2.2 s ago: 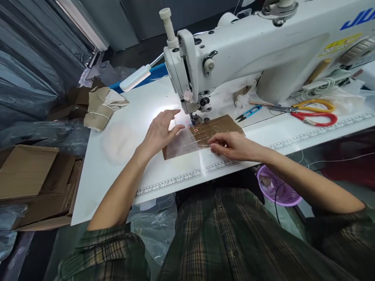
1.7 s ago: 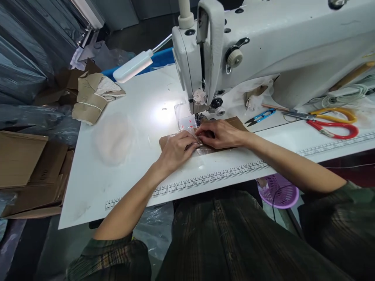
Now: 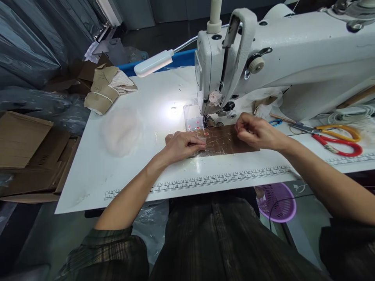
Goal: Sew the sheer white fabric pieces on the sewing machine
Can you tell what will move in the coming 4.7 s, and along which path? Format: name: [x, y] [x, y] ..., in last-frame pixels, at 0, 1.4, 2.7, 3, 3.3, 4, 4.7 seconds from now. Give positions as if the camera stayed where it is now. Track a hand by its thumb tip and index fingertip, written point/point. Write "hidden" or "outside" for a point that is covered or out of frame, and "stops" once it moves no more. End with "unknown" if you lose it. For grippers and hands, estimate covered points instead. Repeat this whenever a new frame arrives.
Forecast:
sheer white fabric piece: hidden [202, 147] [196, 139] [194, 140] [194, 140] [191, 142] [195, 144]
right hand: [235, 137]/[237, 135] [226, 125]/[227, 132] [206, 138]/[209, 142] [219, 171]/[221, 176] [234, 206]/[236, 214] [225, 145]/[220, 144] [215, 137]/[204, 132]

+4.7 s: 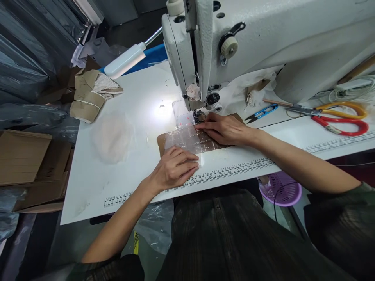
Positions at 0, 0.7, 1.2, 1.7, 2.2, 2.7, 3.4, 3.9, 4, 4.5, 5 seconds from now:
sheer white fabric piece: [186, 142] [183, 141] [184, 140] [185, 138] [187, 139] [189, 138] [192, 138] [191, 139] [192, 138] [192, 139] [193, 136]
left hand: [197, 168]/[199, 168] [197, 169]/[197, 167] [186, 122]/[185, 123] [182, 113]/[186, 114] [191, 129]/[192, 122] [191, 130]/[194, 119] [192, 132]/[196, 120] [193, 132]/[195, 121] [193, 131]/[194, 121] [193, 132]/[195, 129] [194, 134]/[196, 129]
right hand: [206, 132]/[195, 129] [209, 149]/[197, 148] [207, 148]/[196, 146] [207, 141]/[195, 139] [205, 137]/[195, 135] stops

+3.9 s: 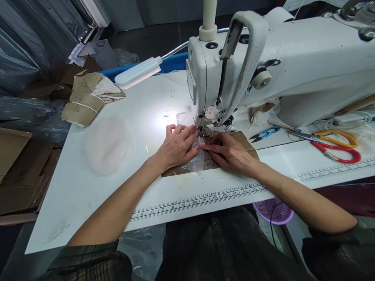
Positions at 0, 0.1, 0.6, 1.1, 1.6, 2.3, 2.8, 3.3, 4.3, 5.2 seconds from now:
sheer white fabric piece: [196, 155] [197, 154] [197, 155] [198, 152] [199, 149] [197, 147] [194, 146] [198, 152] [195, 142] [192, 137]
left hand: [198, 147]/[200, 135] [198, 147]/[200, 136] [199, 148]/[200, 144] [200, 150]/[201, 144] [200, 149]/[201, 142] [201, 146]/[200, 139] [183, 138]/[186, 131] [199, 166]/[204, 162] [198, 167]/[203, 158] [200, 160]/[202, 148]
right hand: [211, 154]/[200, 148] [211, 154]/[201, 149] [211, 154]/[201, 150] [211, 153]/[202, 150] [212, 154]/[202, 147] [214, 153]/[203, 142] [221, 146]/[212, 140] [216, 164]/[202, 162] [212, 148]/[202, 144] [211, 150]/[201, 144]

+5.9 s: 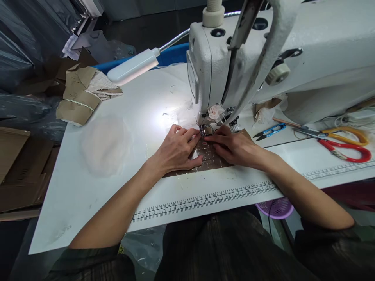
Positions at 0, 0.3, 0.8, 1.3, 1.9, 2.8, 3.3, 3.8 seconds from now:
sheer white fabric piece: [189, 127] [187, 123] [184, 120] [179, 125] [165, 95] [154, 133] [156, 126] [155, 120]
left hand: [202, 155]/[201, 139] [203, 154]/[201, 136] [199, 147]/[200, 129] [202, 148]/[192, 128] [170, 103]/[178, 94] unknown

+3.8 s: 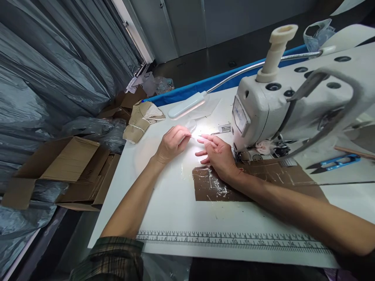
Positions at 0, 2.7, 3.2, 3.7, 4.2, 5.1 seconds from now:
sheer white fabric piece: [196, 144] [218, 103] stops
sheer white fabric piece: hidden [214, 196] [215, 184] [223, 184] [225, 187] [240, 193]
left hand: [189, 137]/[190, 138] [216, 206]/[216, 205] [205, 173]/[207, 172] [217, 183]/[221, 182] [206, 174]/[205, 169] [243, 179]/[238, 181]

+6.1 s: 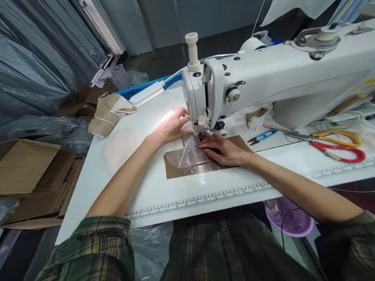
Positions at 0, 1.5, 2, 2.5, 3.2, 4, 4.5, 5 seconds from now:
sheer white fabric piece: [190, 155] [198, 153] [198, 153] [197, 157] [195, 156] [196, 157] [199, 154] [196, 152]
right hand: [205, 154]/[197, 151] [212, 153]/[202, 150] [214, 152]/[203, 148] [215, 164]/[203, 162] [215, 165]/[203, 160] [214, 164]/[203, 161] [214, 162]/[203, 158] [211, 155]/[202, 153]

